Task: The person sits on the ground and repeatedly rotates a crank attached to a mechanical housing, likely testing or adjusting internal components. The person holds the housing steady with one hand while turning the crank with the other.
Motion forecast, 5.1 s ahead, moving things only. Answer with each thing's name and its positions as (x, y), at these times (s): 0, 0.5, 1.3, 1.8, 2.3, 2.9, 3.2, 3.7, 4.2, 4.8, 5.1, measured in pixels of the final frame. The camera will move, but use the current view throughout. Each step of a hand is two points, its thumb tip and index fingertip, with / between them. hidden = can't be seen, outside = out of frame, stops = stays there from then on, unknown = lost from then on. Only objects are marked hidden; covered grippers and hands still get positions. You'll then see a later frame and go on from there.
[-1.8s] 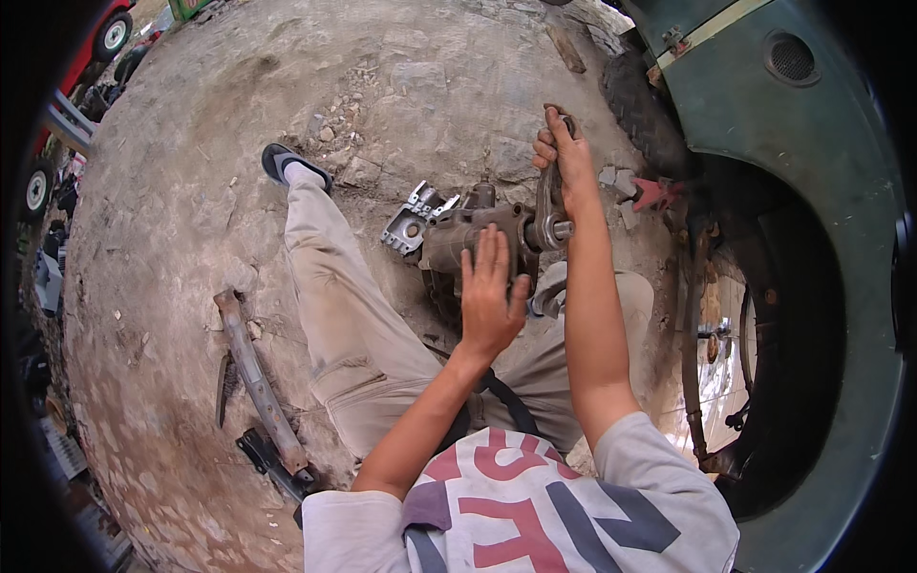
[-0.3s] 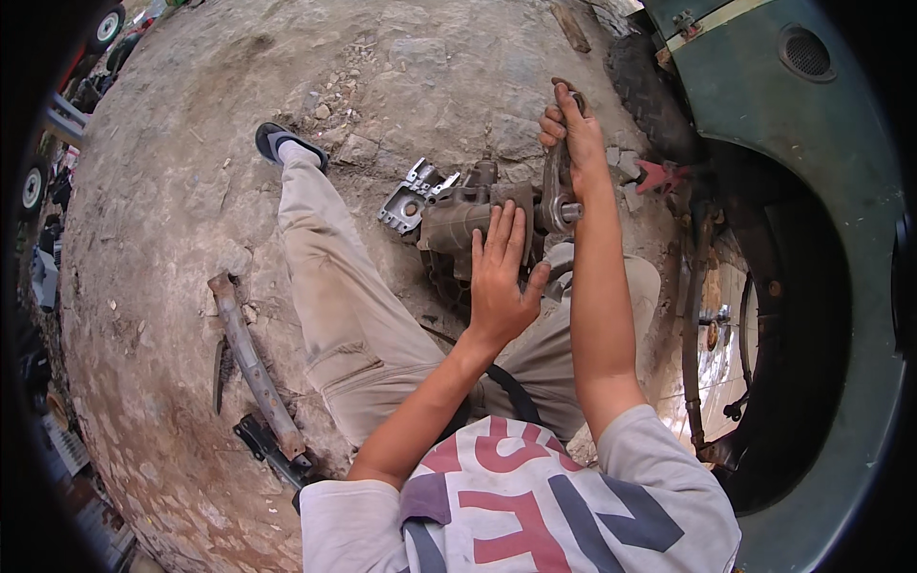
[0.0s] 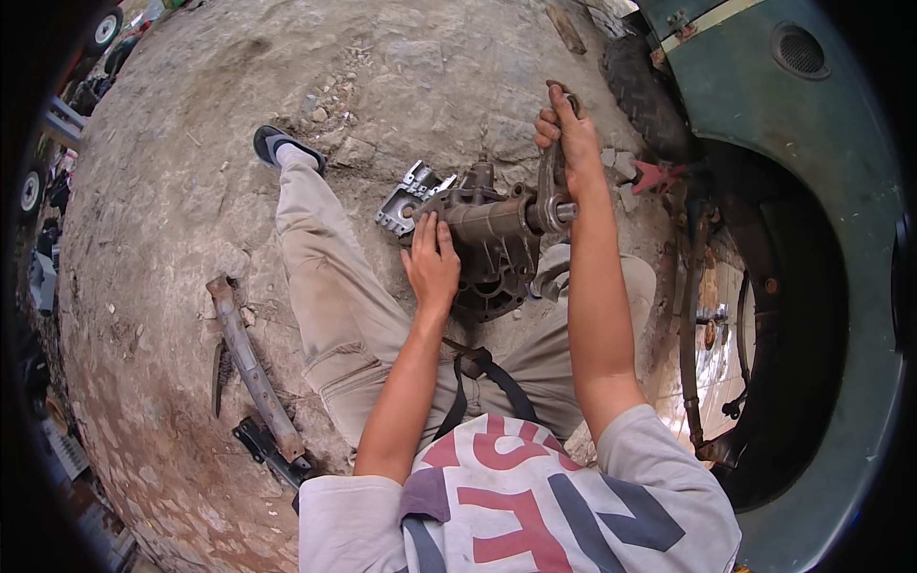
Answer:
piece of sandpaper: (433, 219) (434, 218) (500, 207) (484, 206) (485, 209) (497, 207) (432, 222) (428, 222) (489, 206) (504, 205) (447, 225)
left hand: (459, 229)/(436, 210) (467, 231)/(439, 209) (525, 252)/(501, 207) (511, 249)/(483, 209) (514, 251)/(491, 212) (512, 249)/(496, 211) (447, 228)/(432, 216) (452, 228)/(432, 217) (514, 254)/(491, 209) (523, 250)/(501, 207) (467, 240)/(443, 218)

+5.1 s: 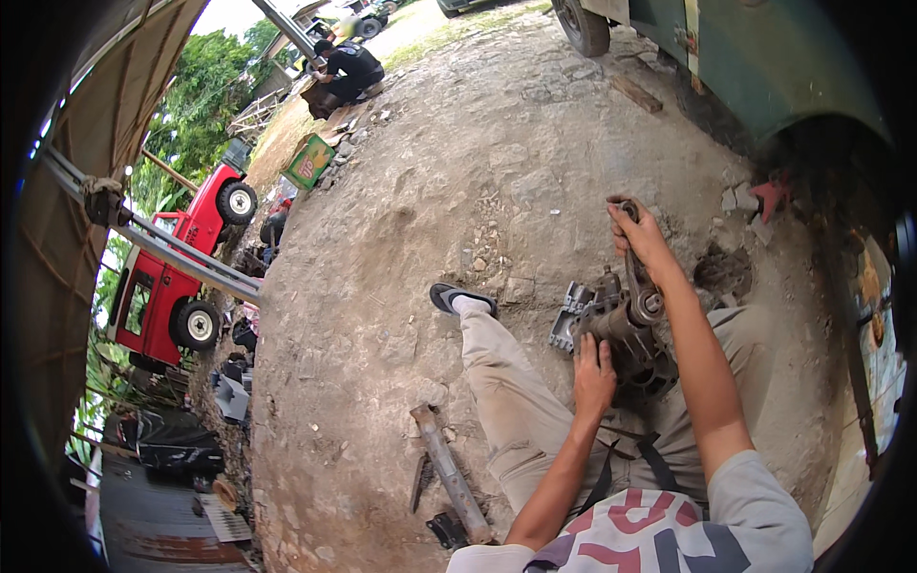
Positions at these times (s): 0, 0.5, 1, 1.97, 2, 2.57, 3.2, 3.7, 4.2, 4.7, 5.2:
piece of sandpaper: (590, 337) (580, 336) (599, 311) (617, 320) (617, 317) (623, 303) (610, 311) (603, 318) (612, 312) stops
left hand: (607, 344)/(588, 331) (586, 344)/(578, 334) (614, 350)/(597, 321) (643, 354)/(619, 331) (646, 350)/(621, 325) (643, 328)/(625, 305) (637, 336)/(608, 315) (635, 340)/(602, 321) (650, 342)/(613, 314) (656, 343)/(616, 314) (639, 353)/(615, 313)
right hand: (608, 208)/(607, 205) (600, 216)/(603, 195) (602, 221)/(602, 199) (614, 200)/(625, 180) (610, 192)/(620, 177) (612, 181)/(611, 186) stops

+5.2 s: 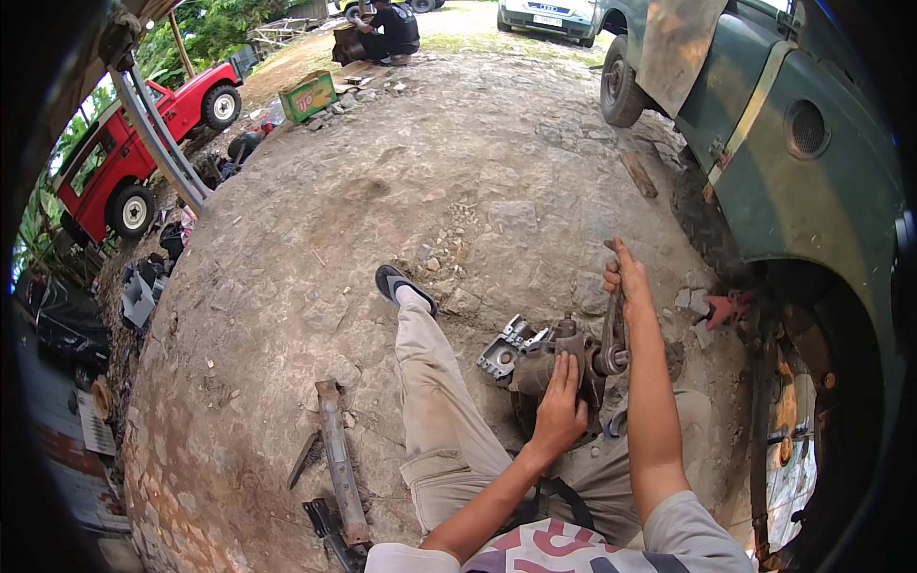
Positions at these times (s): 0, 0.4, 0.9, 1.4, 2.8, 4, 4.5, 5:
piece of sandpaper: (569, 351) (560, 357) (547, 357) (564, 360) (551, 360) (545, 360) (522, 359) (521, 366)
left hand: (580, 399)/(572, 355) (566, 387)/(568, 348) (552, 391)/(556, 352) (562, 396)/(564, 358) (552, 395)/(548, 361) (539, 387)/(544, 354) (534, 373)/(530, 355) (537, 376)/(524, 364)

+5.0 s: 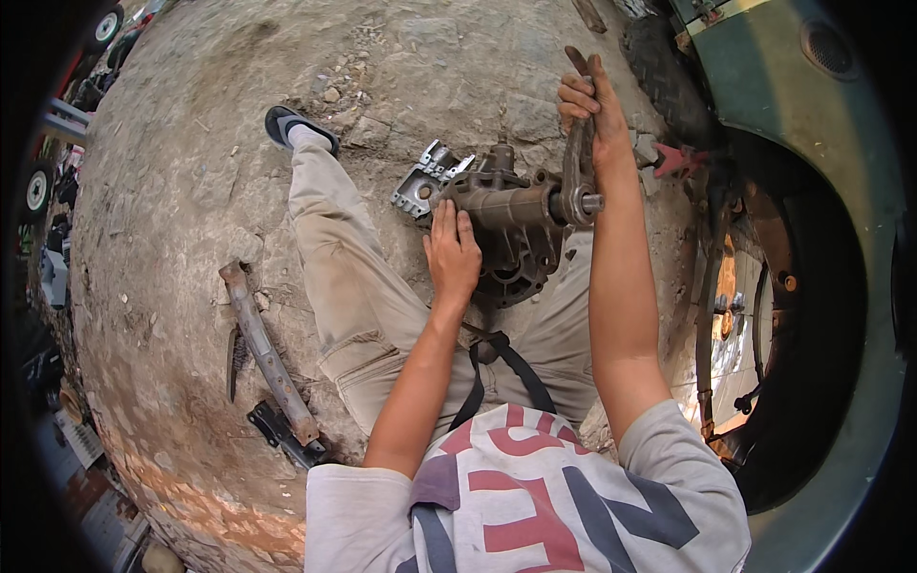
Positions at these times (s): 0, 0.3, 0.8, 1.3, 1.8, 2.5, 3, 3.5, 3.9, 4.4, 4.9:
piece of sandpaper: (446, 205) (474, 208) (486, 205) (479, 200) (485, 193) (515, 198) (525, 194) (511, 192) (494, 191) (511, 191) (474, 200)
left hand: (468, 217)/(450, 202) (504, 238)/(477, 206) (523, 243)/(492, 206) (509, 226)/(482, 194) (503, 222)/(489, 191) (536, 242)/(511, 198) (548, 250)/(527, 201) (539, 244)/(517, 199) (525, 238)/(497, 195) (546, 255)/(520, 203) (511, 235)/(482, 198)

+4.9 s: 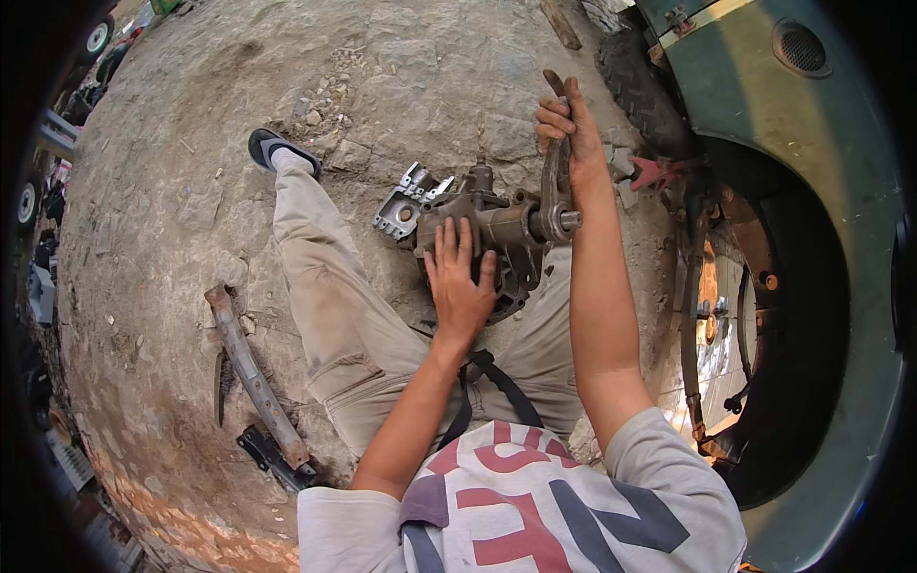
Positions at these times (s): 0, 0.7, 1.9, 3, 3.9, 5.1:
piece of sandpaper: (454, 221) (426, 230) (427, 232) (439, 225) (380, 222) (443, 227)
left hand: (492, 253)/(462, 219) (452, 237)/(420, 229) (456, 244)/(431, 225) (472, 247)/(446, 222) (374, 239)/(382, 229) (469, 253)/(460, 223)
right hand: (580, 80)/(546, 74) (578, 80)/(544, 74) (579, 79)/(545, 74) (580, 86)/(547, 81) (561, 76)/(540, 79) (566, 98)/(521, 103)

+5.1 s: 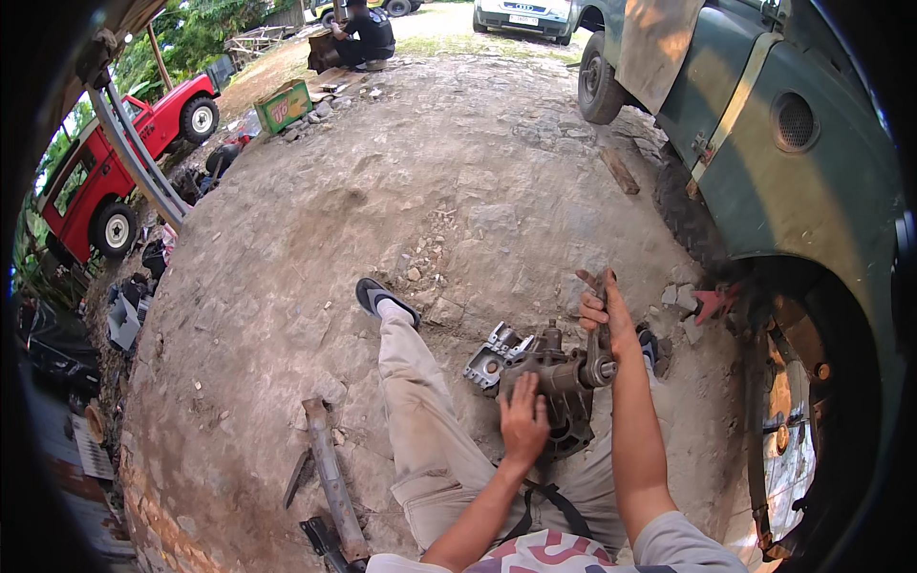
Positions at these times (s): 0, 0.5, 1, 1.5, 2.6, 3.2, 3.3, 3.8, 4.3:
piece of sandpaper: (520, 378) (513, 377) (510, 382) (568, 370) (574, 350) (509, 369) (516, 371) (495, 344) (515, 371)
left hand: (540, 399)/(534, 375) (531, 395)/(525, 375) (531, 397)/(524, 374) (588, 407)/(574, 370) (598, 388)/(580, 348) (521, 382)/(518, 362) (531, 384)/(527, 366) (508, 358)/(501, 339) (527, 381)/(522, 360)

